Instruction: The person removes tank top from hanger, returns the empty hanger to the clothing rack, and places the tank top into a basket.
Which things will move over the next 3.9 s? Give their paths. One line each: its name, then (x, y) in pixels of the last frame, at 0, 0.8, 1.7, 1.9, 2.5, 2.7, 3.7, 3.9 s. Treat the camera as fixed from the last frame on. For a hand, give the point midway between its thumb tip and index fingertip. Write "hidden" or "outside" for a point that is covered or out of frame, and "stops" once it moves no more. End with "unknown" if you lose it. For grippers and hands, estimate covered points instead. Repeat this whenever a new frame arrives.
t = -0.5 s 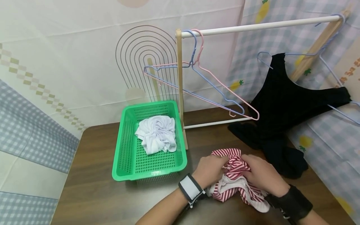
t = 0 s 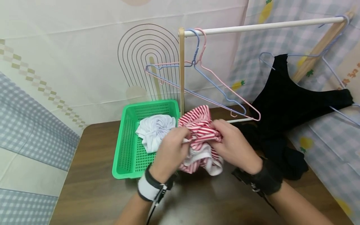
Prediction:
red and white striped tank top: (200, 139) (154, 139) (154, 143) stops
black tank top: (284, 113) (284, 113) (284, 113) (284, 113) (284, 113) (284, 113) (284, 113) (293, 116)
left hand: (190, 139) (147, 136) (152, 147) (154, 148) (168, 169) (169, 171) (170, 174) (170, 174)
right hand: (209, 135) (159, 131) (155, 140) (158, 132) (235, 100) (269, 79) (324, 56) (326, 54)

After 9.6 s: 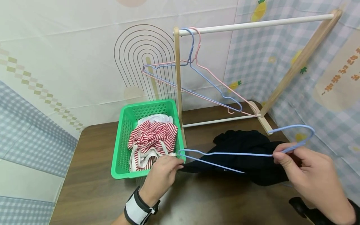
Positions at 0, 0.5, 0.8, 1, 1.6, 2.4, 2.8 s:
black tank top: (242, 159) (236, 163) (234, 163) (235, 169) (233, 167) (234, 167) hidden
blue wire hanger: (269, 156) (279, 139) (287, 124) (303, 114) (297, 101) (258, 64) hidden
left hand: (186, 164) (192, 172) (192, 173) (193, 176) (184, 168) (184, 169) unknown
right hand: (275, 155) (292, 145) (305, 138) (318, 135) (312, 110) (264, 63) unknown

